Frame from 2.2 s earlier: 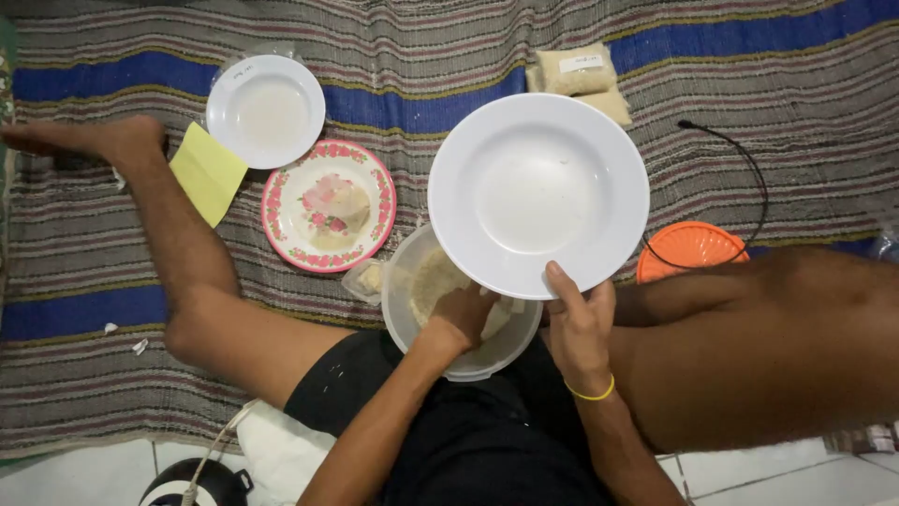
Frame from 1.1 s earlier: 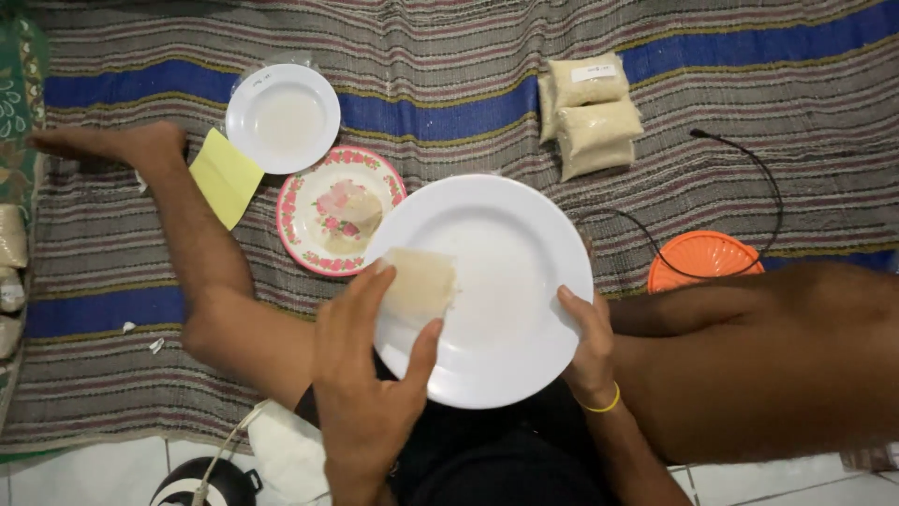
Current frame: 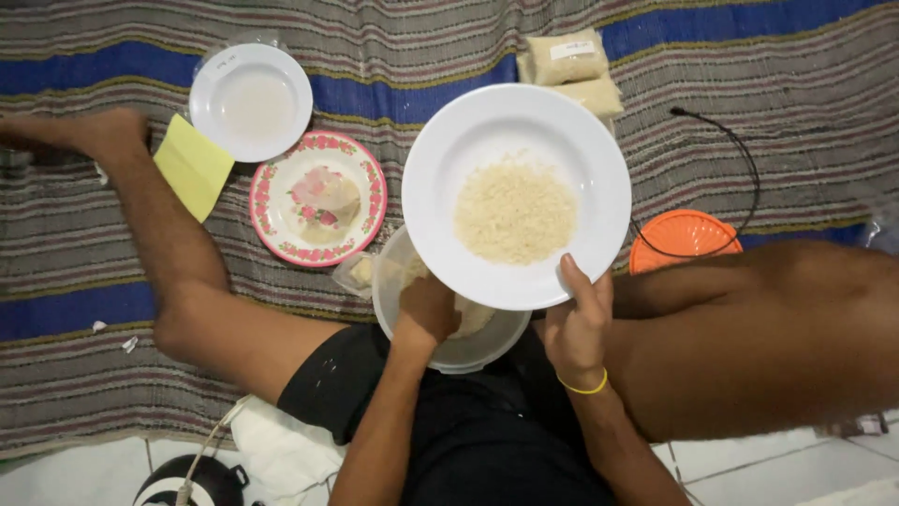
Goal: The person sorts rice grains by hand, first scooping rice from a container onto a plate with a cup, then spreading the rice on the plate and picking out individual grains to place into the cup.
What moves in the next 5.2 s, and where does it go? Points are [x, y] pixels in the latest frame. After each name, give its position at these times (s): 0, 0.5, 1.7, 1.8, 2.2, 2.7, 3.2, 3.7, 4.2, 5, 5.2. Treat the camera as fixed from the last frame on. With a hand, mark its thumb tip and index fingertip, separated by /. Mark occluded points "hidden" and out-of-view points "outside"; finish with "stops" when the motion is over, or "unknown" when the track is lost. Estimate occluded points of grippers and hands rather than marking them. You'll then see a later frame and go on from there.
large white plate: [515, 197] [537, 187] [535, 191] [522, 198] [470, 247] [478, 274] [475, 285] [481, 273] [488, 268] [496, 264] [495, 264]
small clear plastic cup: [468, 315] [458, 309] [414, 315] [434, 308] hidden hidden hidden hidden hidden hidden hidden
left hand: [457, 313]/[446, 287] [446, 322]/[435, 291] [405, 332]/[386, 294] [426, 330]/[404, 283] [400, 294]/[398, 253] [445, 379]/[455, 344] [484, 324]/[500, 282] [457, 353]/[470, 309] [460, 355]/[468, 311] [466, 334]/[465, 287] [468, 330]/[470, 286]
right hand: [567, 261]/[577, 226] [575, 256]/[586, 225] [580, 264]/[589, 224] [574, 269]/[578, 230] [585, 273]/[548, 241] [555, 314]/[570, 289] [575, 298]/[544, 277] [566, 313]/[566, 293] [583, 301]/[557, 264] [588, 304]/[563, 273] [587, 302]/[560, 264]

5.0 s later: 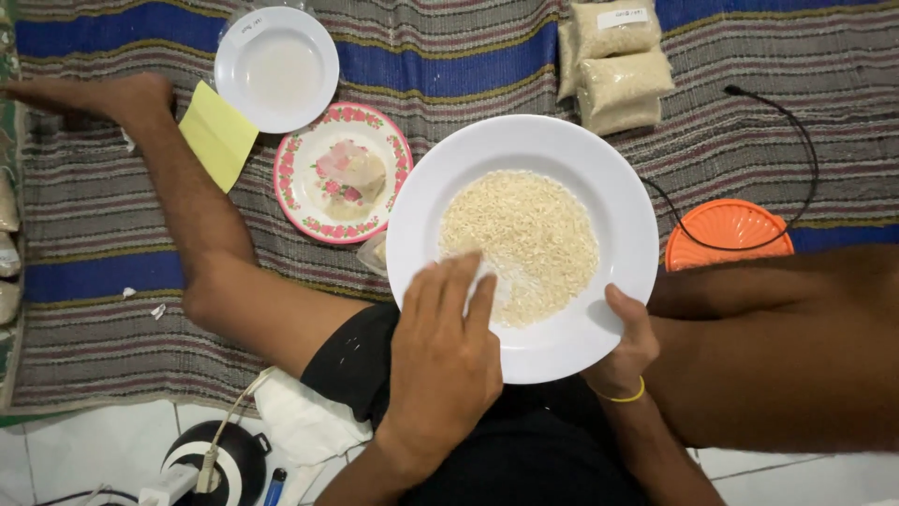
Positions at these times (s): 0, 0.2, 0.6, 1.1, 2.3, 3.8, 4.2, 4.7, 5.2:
left hand: [487, 327]/[489, 276] [490, 322]/[495, 276] [490, 336]/[502, 292] [506, 339]/[520, 280] [553, 371]/[566, 300] [557, 362]/[525, 277] [554, 382]/[533, 302] [562, 379]/[537, 306] [550, 341]/[519, 271]
right hand: [620, 298]/[594, 263] [620, 297]/[592, 253] [617, 295]/[596, 261] [618, 296]/[593, 259] [621, 290]/[596, 261] [637, 297]/[610, 272] [635, 292]/[602, 264] [622, 299]/[596, 275] [613, 309]/[603, 285]

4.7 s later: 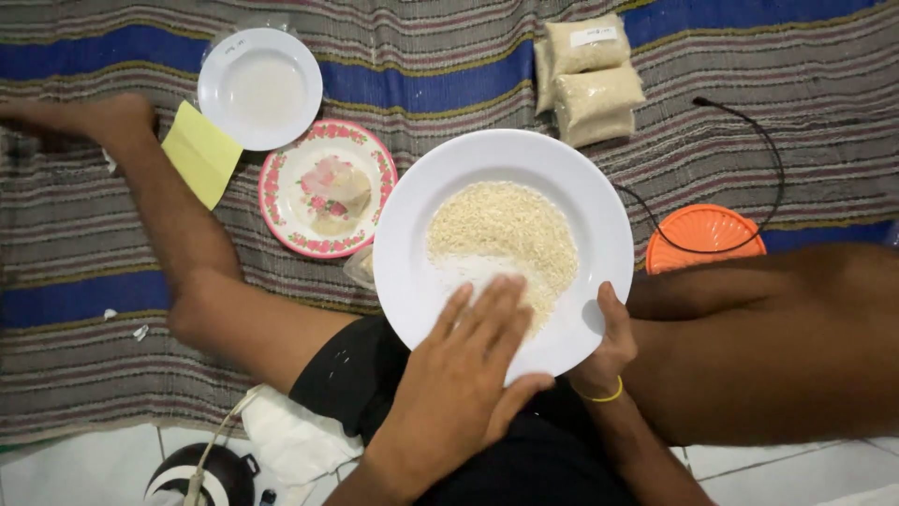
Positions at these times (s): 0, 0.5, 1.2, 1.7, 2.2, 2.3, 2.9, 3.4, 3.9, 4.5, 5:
large white plate: [503, 259] [509, 256] [511, 255] [514, 253] [509, 261] [506, 259] [504, 264] [493, 273] [491, 273] [495, 271] [499, 267]
left hand: [553, 379]/[527, 308] [540, 343]/[508, 274] [554, 374]/[527, 303] [513, 336]/[490, 287] [492, 313]/[473, 266] [507, 340]/[495, 293] [516, 341]/[512, 295] [521, 331]/[517, 283] [578, 356]/[569, 289] [587, 350]/[568, 282] [575, 353]/[553, 282]
right hand: [611, 300]/[585, 277] [602, 311]/[592, 287] [618, 298]/[590, 271] [617, 297]/[589, 265] [613, 301]/[584, 261] [605, 299]/[577, 263] [608, 298]/[577, 263] [604, 296]/[572, 268] [577, 315]/[602, 285] [614, 292]/[580, 266] [619, 292]/[587, 264]

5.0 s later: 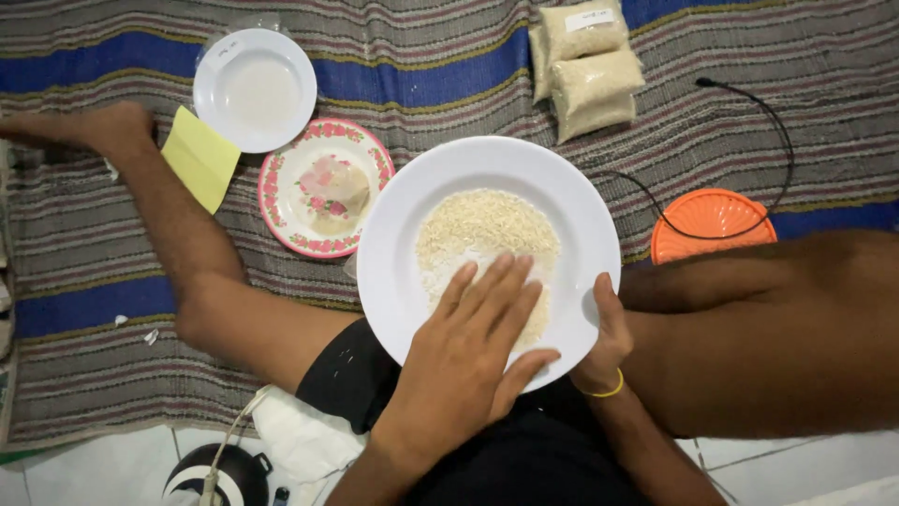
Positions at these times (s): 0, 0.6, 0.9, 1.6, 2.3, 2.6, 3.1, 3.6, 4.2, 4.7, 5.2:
left hand: [557, 354]/[534, 283] [558, 358]/[530, 274] [568, 363]/[541, 273] [557, 354]/[521, 284] [556, 382]/[527, 307] [554, 383]/[525, 301] [564, 380]/[536, 295] [527, 356]/[484, 277] [495, 346]/[460, 285] [483, 312]/[443, 256] [517, 348]/[488, 286]
right hand: [609, 287]/[577, 259] [602, 286]/[566, 263] [601, 290]/[567, 266] [602, 288]/[569, 265] [604, 288]/[566, 256] [606, 286]/[563, 255] [606, 288]/[566, 263] [598, 302]/[581, 271] [615, 291]/[576, 262] [577, 310]/[587, 274] [613, 288]/[572, 258]

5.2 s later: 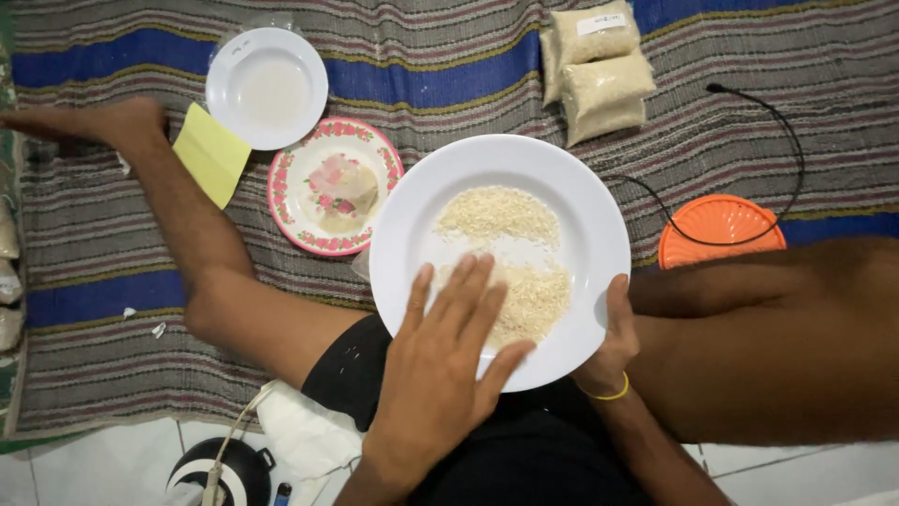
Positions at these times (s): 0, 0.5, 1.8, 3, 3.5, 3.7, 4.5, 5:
large white plate: [500, 263] [493, 267] [494, 271] [487, 281] [506, 275] [511, 267] [503, 255] [507, 260]
left hand: [529, 347]/[501, 285] [528, 343]/[502, 287] [403, 320]/[417, 277] [364, 338]/[389, 317] [233, 282]/[245, 286] [226, 247]/[234, 252] [229, 242]/[242, 242] [519, 368]/[514, 346]
right hand: [624, 290]/[582, 260] [614, 299]/[583, 267] [603, 281]/[560, 257] [603, 275]/[578, 228] [634, 276]/[582, 247] [626, 282]/[582, 245] [595, 291]/[570, 247] [629, 283]/[590, 252]

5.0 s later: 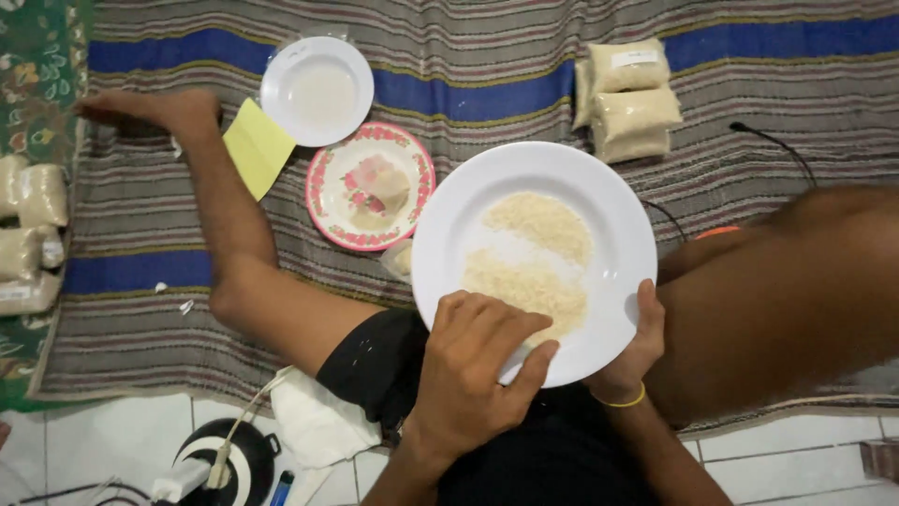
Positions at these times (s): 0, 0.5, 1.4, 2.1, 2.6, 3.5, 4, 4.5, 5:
large white plate: [534, 264] [535, 273] [519, 289] [516, 298] [521, 298] [521, 292] stops
left hand: [552, 347]/[549, 325] [534, 328]/[504, 258] [574, 359]/[552, 285] [591, 361]/[571, 296] [627, 405]/[601, 320] [561, 337]/[554, 264] [552, 335]/[546, 270] [495, 323]/[487, 276] [506, 316]/[487, 259]
right hand: [651, 294]/[613, 264] [662, 301]/[617, 298] [656, 308]/[610, 305] [650, 313]/[604, 294] [653, 310]/[600, 268] [655, 306]/[606, 266] [655, 306]/[609, 266] [664, 307]/[614, 274] [662, 307]/[615, 274]

